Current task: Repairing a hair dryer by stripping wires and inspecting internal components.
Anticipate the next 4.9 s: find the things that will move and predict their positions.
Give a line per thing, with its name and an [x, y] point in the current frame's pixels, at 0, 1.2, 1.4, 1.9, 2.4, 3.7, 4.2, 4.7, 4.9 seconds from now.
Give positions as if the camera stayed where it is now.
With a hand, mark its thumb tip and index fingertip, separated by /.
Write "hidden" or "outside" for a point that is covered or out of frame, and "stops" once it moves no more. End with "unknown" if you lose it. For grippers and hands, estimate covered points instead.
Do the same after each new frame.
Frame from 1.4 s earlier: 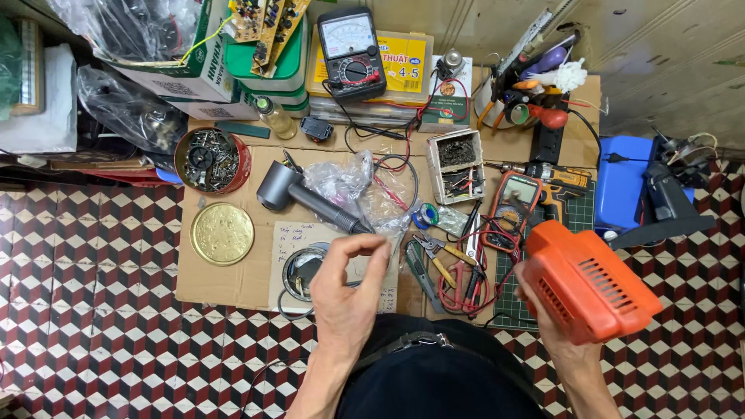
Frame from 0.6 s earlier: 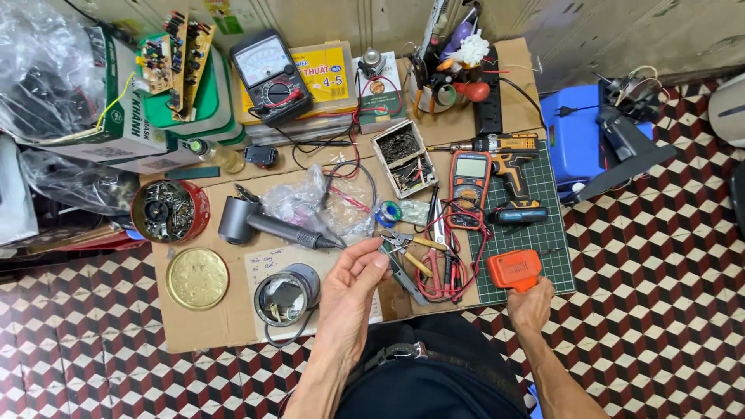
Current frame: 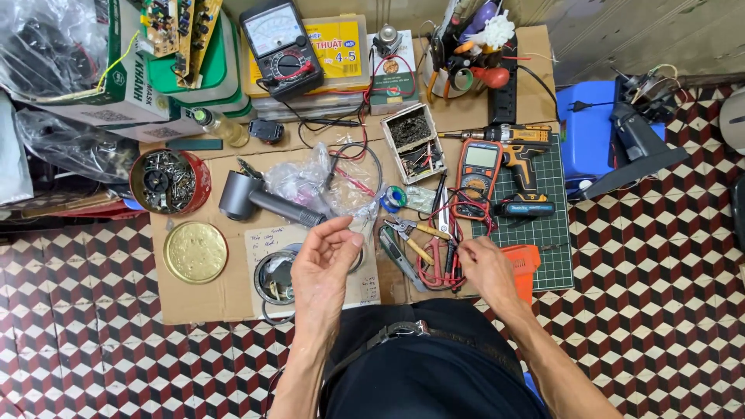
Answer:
red and black long-nose pliers: [452, 250] [452, 250] [452, 250] [454, 241] [519, 197] [428, 231] [430, 222] [446, 234] [428, 245]
red-handled scissors: [434, 261] [434, 261] [434, 261] [434, 261] [460, 224] hidden hidden [457, 221] [457, 221]
red and black test leads: [461, 227] [461, 227] [461, 227] [465, 211] [478, 201] [470, 187] stops
left hand: [358, 241]/[350, 222] [329, 243]/[325, 230] [342, 242]/[340, 230] [355, 234]/[351, 218] [350, 227]/[350, 212] [386, 240]/[387, 218] [373, 221]/[380, 219] [350, 210]/[361, 213] [347, 209]/[361, 210]
right hand: [463, 252]/[462, 249] [473, 255]/[473, 249] [468, 228]/[468, 227] [464, 224]/[470, 221] [546, 196]/[544, 181] [406, 247]/[408, 252] [412, 217]/[402, 223] [437, 256]/[438, 278] [431, 264]/[443, 268]

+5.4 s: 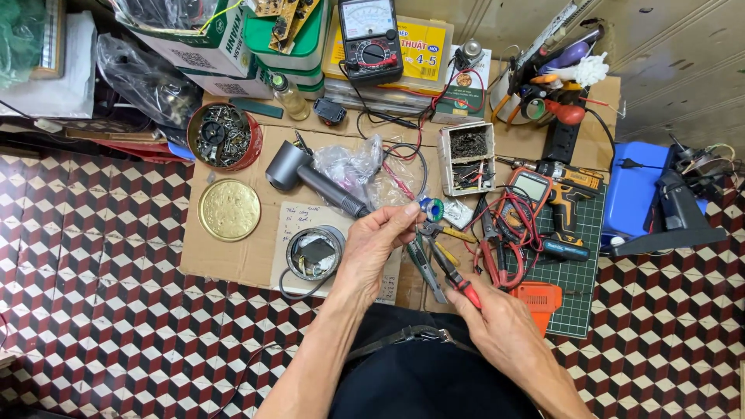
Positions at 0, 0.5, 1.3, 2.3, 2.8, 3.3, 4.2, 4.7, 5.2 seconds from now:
orange soldering gun: [538, 299] [538, 299] [538, 299] [544, 302] [635, 280] [525, 155] [522, 160] [592, 263] [578, 298]
red and black long-nose pliers: [453, 271] [449, 270] [457, 265] [433, 237] [414, 226] [384, 231] [398, 228] [400, 214] [408, 231]
left hand: [412, 209]/[419, 216] [412, 211]/[416, 217] [425, 244]/[438, 241] [442, 256]/[431, 251] [424, 237]/[413, 239] [402, 231]/[389, 251] [416, 227]/[396, 250] [412, 219]/[393, 224] [420, 238]/[397, 243]
right hand: [445, 297]/[453, 306] [454, 290]/[456, 257] [454, 283]/[477, 245] [534, 321]/[560, 310] [568, 261]/[571, 247] [493, 171]/[497, 177] [490, 174]/[492, 183] [530, 254]/[541, 236] [515, 285]/[537, 270]

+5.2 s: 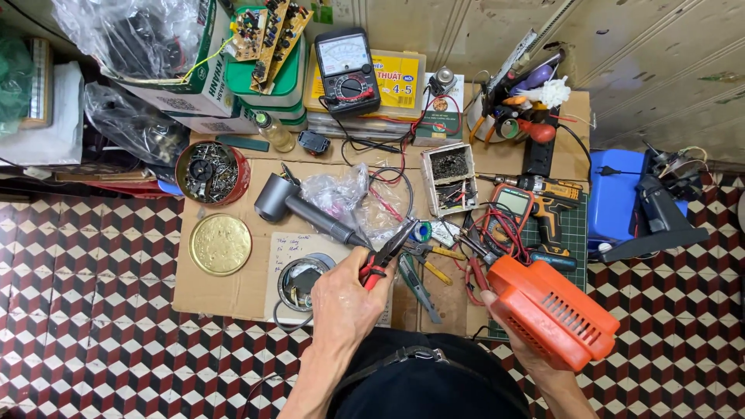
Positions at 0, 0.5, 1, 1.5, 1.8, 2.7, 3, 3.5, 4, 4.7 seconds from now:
red and black long-nose pliers: [382, 257] [386, 256] [387, 257] [387, 258] [385, 257] [387, 256] [390, 256] [411, 295] [423, 297] [418, 295]
left hand: [392, 263]/[372, 270] [396, 263]/[375, 271] [398, 264]/[374, 274] [398, 265]/[374, 275] [397, 264]/[373, 274] [399, 263]/[374, 276] [404, 266]/[380, 281] [418, 282]/[425, 317] [427, 283]/[428, 327] [423, 281]/[423, 325]
right hand: [490, 302]/[511, 285] [485, 349]/[497, 334] [488, 377]/[497, 368] [482, 310]/[492, 304] [475, 372]/[486, 365] [481, 302]/[489, 297] [486, 300]/[494, 293] [488, 296]/[491, 290] [492, 296]/[496, 288] [495, 298]/[513, 287]

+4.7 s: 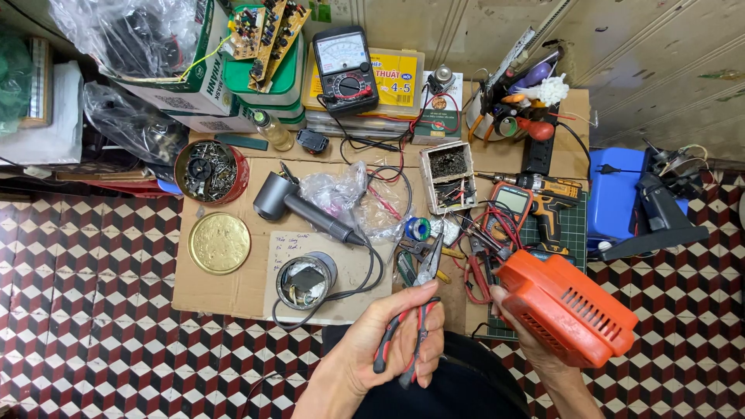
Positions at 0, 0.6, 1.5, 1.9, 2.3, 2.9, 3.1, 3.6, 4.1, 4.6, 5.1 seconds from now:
orange soldering gun: [565, 306] [506, 201] [514, 250] [513, 256] [514, 258] [509, 254] [509, 251] [508, 247] [511, 247] [519, 260] [572, 349]
red and black long-nose pliers: [419, 294] [364, 294] [369, 297] [374, 291] [377, 292] [378, 292] [376, 294] [370, 296] [368, 296] [387, 262] [413, 218]
left hand: [424, 281]/[424, 325] [367, 284]/[374, 314] [371, 287]/[379, 317] [376, 280]/[380, 310] [378, 282]/[383, 312] [381, 281]/[385, 313] [377, 281]/[383, 311] [373, 284]/[383, 312] [371, 283]/[381, 311] [414, 270]/[414, 284] [427, 233]/[411, 228]
right hand: [497, 298]/[515, 287] [473, 212]/[476, 211] [482, 260]/[482, 260] [479, 264]/[478, 262] [480, 266]/[480, 265] [477, 263]/[476, 261] [476, 261]/[474, 260] [475, 257]/[476, 256] [477, 257]/[478, 254] [484, 266]/[483, 265] [524, 339]/[522, 332]

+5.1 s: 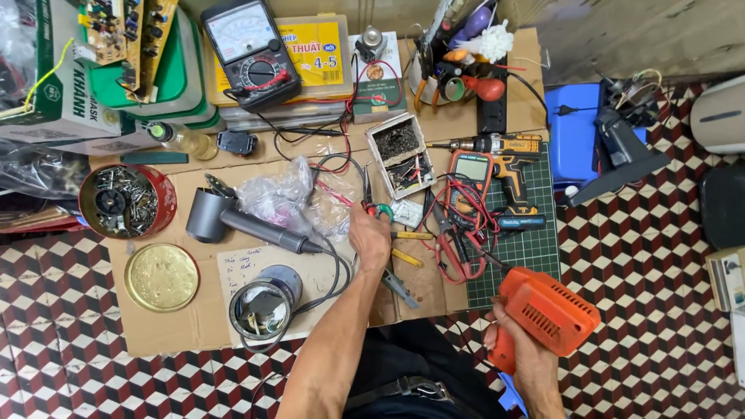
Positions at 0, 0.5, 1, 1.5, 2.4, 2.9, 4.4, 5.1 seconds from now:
orange soldering gun: [547, 310] [546, 298] [517, 326] [496, 371] [448, 358] stops
red and black long-nose pliers: [368, 200] [368, 247] [354, 292] [351, 290] [345, 300] stops
blue-green solder spool: [381, 213] [382, 255] [362, 306] [360, 301] [355, 299] stops
yellow-handled wire stripper: [404, 244] [402, 262] [390, 279] stops
left hand: [385, 214]/[368, 212] [378, 254]/[364, 253] [359, 305]/[346, 305] [357, 304]/[344, 298] [371, 312]/[359, 317] stops
right hand: [500, 310]/[497, 301] [498, 298]/[497, 288] [474, 330]/[471, 322] [454, 368]/[452, 361] [412, 363]/[411, 368] [410, 365]/[409, 370] [410, 362]/[410, 369] [409, 364]/[409, 376]

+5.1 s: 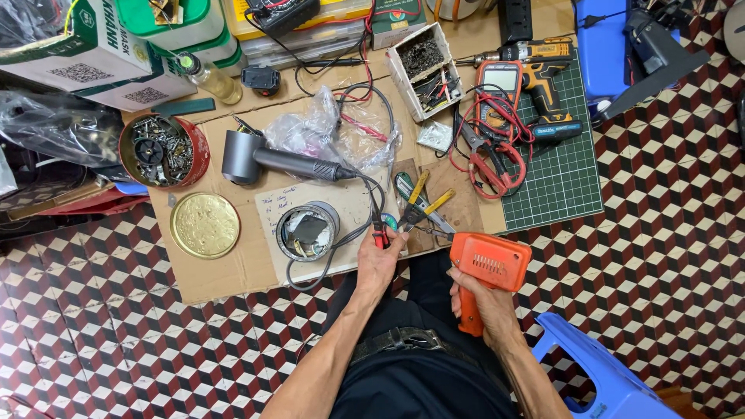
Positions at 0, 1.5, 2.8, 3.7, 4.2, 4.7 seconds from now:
orange soldering gun: [490, 262] [526, 283] [565, 287] [551, 279] [547, 275] [542, 280]
red and black long-nose pliers: [378, 226] [381, 247] [397, 270] stops
left hand: [406, 235]/[394, 241] [397, 251]/[378, 269] [408, 260]/[410, 295] [404, 252]/[411, 295] stops
right hand: [453, 272]/[454, 286] [471, 288]/[474, 293] [494, 277]/[494, 267] [486, 271]/[490, 281] [483, 270]/[489, 277] [481, 276]/[486, 278]

